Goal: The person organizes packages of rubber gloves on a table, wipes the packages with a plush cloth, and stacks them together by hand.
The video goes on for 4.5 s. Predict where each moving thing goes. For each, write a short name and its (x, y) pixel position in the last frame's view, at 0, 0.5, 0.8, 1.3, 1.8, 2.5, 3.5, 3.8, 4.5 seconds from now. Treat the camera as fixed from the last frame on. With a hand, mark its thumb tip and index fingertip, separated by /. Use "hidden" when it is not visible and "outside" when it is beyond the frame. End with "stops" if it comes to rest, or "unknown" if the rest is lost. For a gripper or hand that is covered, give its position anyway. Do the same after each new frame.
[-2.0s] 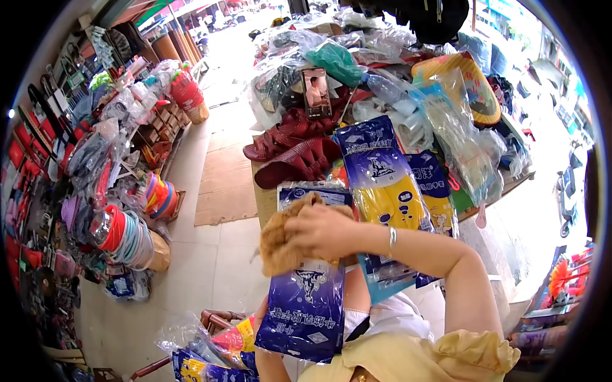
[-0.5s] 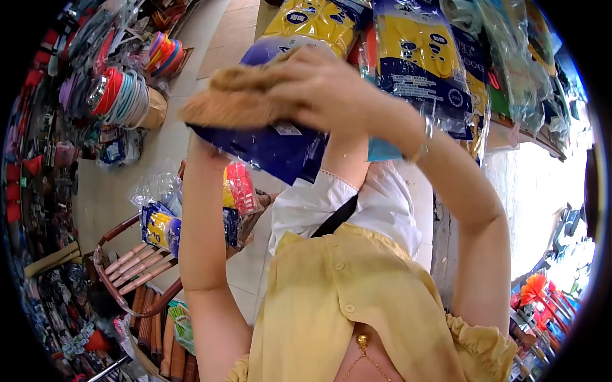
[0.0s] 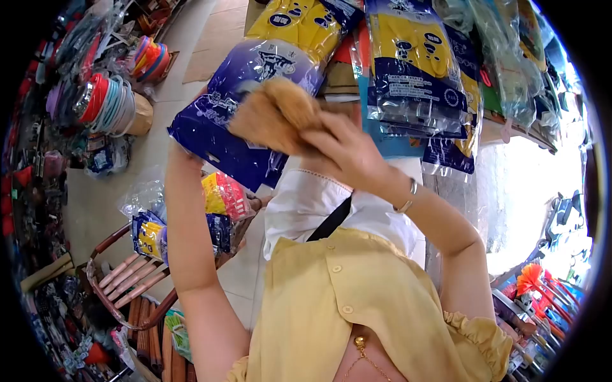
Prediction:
brown plush cloth: (275, 117) (389, 197) (272, 76) outside (255, 70) (324, 8) (420, 14) stops
stack of blue packs of yellow gloves: (268, 81) (269, 83) (272, 88) (277, 81) (279, 83) (285, 85) (296, 77) (298, 78) (304, 79)
left hand: (198, 105)/(216, 88) (200, 109)/(212, 91) (219, 114)/(226, 96) (220, 125)/(226, 108) (228, 117)/(241, 99) (237, 133)/(236, 96) (260, 115)/(261, 90) (258, 112)/(262, 86) (267, 116)/(274, 98)
right hand: (322, 151)/(309, 134) (402, 204)/(388, 187) (305, 113)/(283, 82) outside (280, 77)/(265, 65) (333, 2)/outside (321, 40)/(316, 31) (322, 45)/(326, 44) (302, 94)/(297, 86)

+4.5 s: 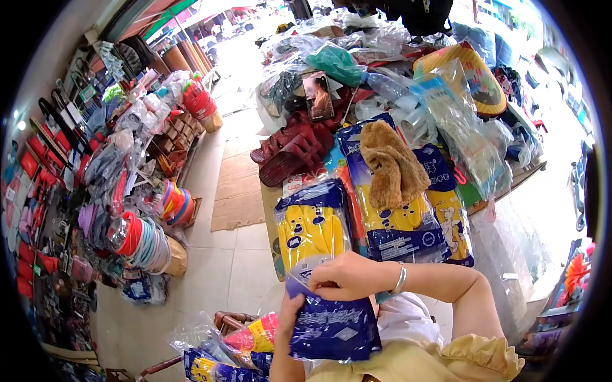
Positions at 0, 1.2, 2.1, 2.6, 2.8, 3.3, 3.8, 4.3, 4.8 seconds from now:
brown plush cloth: (392, 164) (392, 164) (392, 164) (392, 164) (392, 164) (392, 164) (392, 164) (392, 164) (381, 158)
stack of blue packs of yellow gloves: (320, 269) (326, 275) (313, 282) (311, 268) (316, 268) (213, 317) outside (205, 381) (238, 355)
left hand: (301, 296)/(301, 275) (294, 296)/(298, 291) (292, 296)/(302, 291) (310, 301)/(304, 278) (313, 298)/(306, 273) (231, 332)/(221, 307) outside (245, 377)/(223, 381) (332, 292)/(329, 274)
right hand: (321, 293)/(317, 288) (360, 262)/(353, 243) (301, 222)/(313, 201) (302, 202)/(306, 183) (307, 264)/(290, 230) (358, 265)/(335, 238) (378, 233)/(365, 220) (366, 235)/(355, 227) (395, 186)/(398, 168)

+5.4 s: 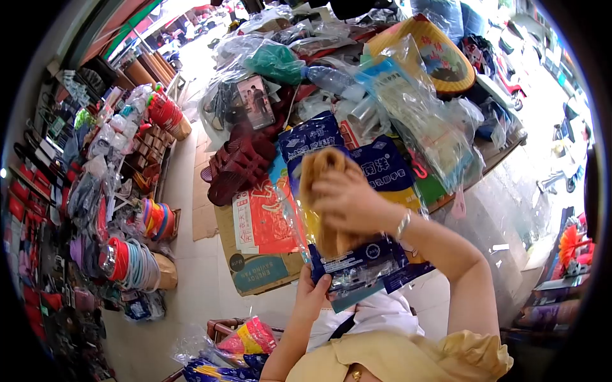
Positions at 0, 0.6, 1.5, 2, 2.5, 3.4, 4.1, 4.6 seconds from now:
brown plush cloth: (330, 196) (291, 218) (285, 272) (322, 229) (385, 187) (398, 189) stops
stack of blue packs of yellow gloves: (339, 205) (312, 236) (313, 237) (305, 244) (309, 239) (310, 242) (300, 244) (304, 238)
left hand: (326, 275)/(319, 261) (266, 308)/(265, 295) (290, 314)/(292, 301) (288, 312)/(283, 296) (262, 302)/(242, 282) (321, 199)/(316, 197) (282, 241)/(281, 236) (273, 242)/(270, 249)
right hand: (329, 223)/(319, 207) (305, 239)/(298, 240) (301, 297)/(286, 296) (325, 261)/(311, 258) (392, 198)/(376, 186) (316, 246)/(321, 231) (311, 249)/(319, 213) (313, 239)/(316, 206)

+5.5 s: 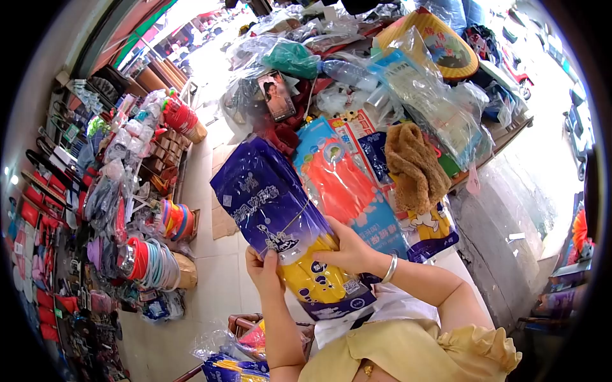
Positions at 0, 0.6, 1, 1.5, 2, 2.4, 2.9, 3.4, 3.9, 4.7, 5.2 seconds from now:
brown plush cloth: (415, 167) (415, 167) (415, 167) (415, 167) (406, 163) (367, 163) (284, 191) (290, 242) (301, 258) (342, 246) (293, 223)
stack of blue packs of yellow gloves: (290, 232) (305, 245) (321, 224) (301, 234) (292, 219) (290, 221) (293, 226) (292, 226) (281, 211) (294, 229) (285, 264)
left hand: (269, 249)/(263, 251) (323, 238)/(312, 242) (260, 248)/(254, 240) (282, 247)/(282, 233) (279, 228)/(276, 215) (264, 279)/(249, 267) (304, 292)/(292, 281) (302, 291)/(289, 279) (289, 292)/(286, 278) (299, 295)/(290, 280) (267, 315)/(261, 304)
right hand: (313, 257)/(308, 221) (316, 256)/(308, 222) (335, 227)/(331, 198) (335, 227)/(333, 184) (403, 162)/(404, 134) (371, 175)/(360, 158) (299, 191)/(285, 187) (307, 252)/(290, 248) (303, 311)/(285, 301) (360, 276)/(343, 266) (286, 250)/(277, 230)

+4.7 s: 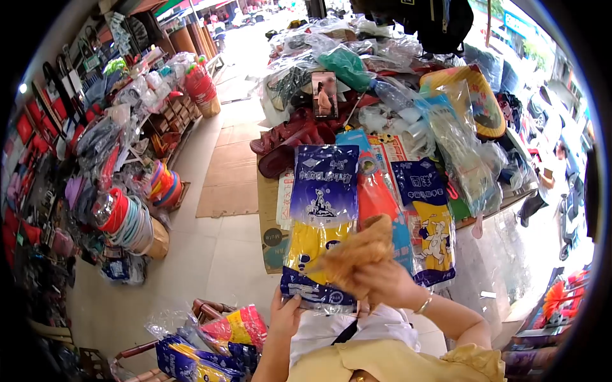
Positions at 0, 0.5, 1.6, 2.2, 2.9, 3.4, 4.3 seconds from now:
brown plush cloth: (356, 256) (320, 220) (340, 190) (341, 176) (374, 186) (373, 205) (295, 272)
stack of blue packs of yellow gloves: (322, 226) (307, 260) (308, 249) (309, 244) (314, 258) (310, 266) (321, 243)
left hand: (300, 296)/(292, 278) (261, 311)/(253, 297) (263, 310)/(251, 294) (274, 317)/(259, 303) (293, 318)/(295, 309) (299, 325)/(305, 319) (297, 327)/(298, 324)
right hand: (371, 288)/(357, 275) (306, 246)/(300, 223) (321, 172)/(330, 176) (350, 157)/(349, 156) (363, 183)/(360, 176) (380, 189)/(376, 184) (282, 317)/(274, 311)

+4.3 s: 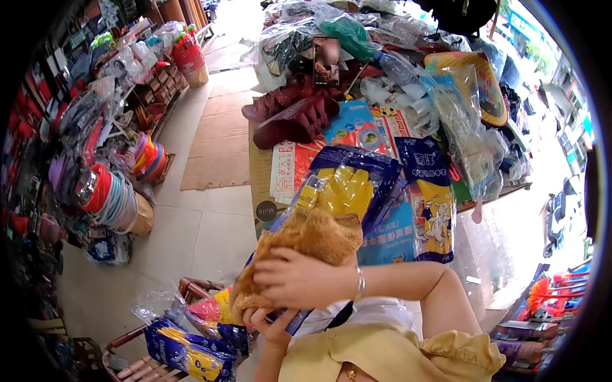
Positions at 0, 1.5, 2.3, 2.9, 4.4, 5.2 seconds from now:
brown plush cloth: (298, 253) (413, 169) (427, 134) stops
stack of blue packs of yellow gloves: (325, 220) (313, 234) (248, 231) (158, 308) (316, 236) (316, 231)
left hand: (295, 311)/(297, 309) (259, 290)/(266, 277) (193, 292)/(178, 282) (134, 374)/(127, 358) (270, 315)/(282, 289) (306, 279)/(285, 246)
right hand: (279, 302)/(271, 295) (378, 178)/(381, 174) (410, 207)/(413, 181) (397, 176)/(394, 159) (389, 201)/(385, 183) (336, 191)/(329, 176)

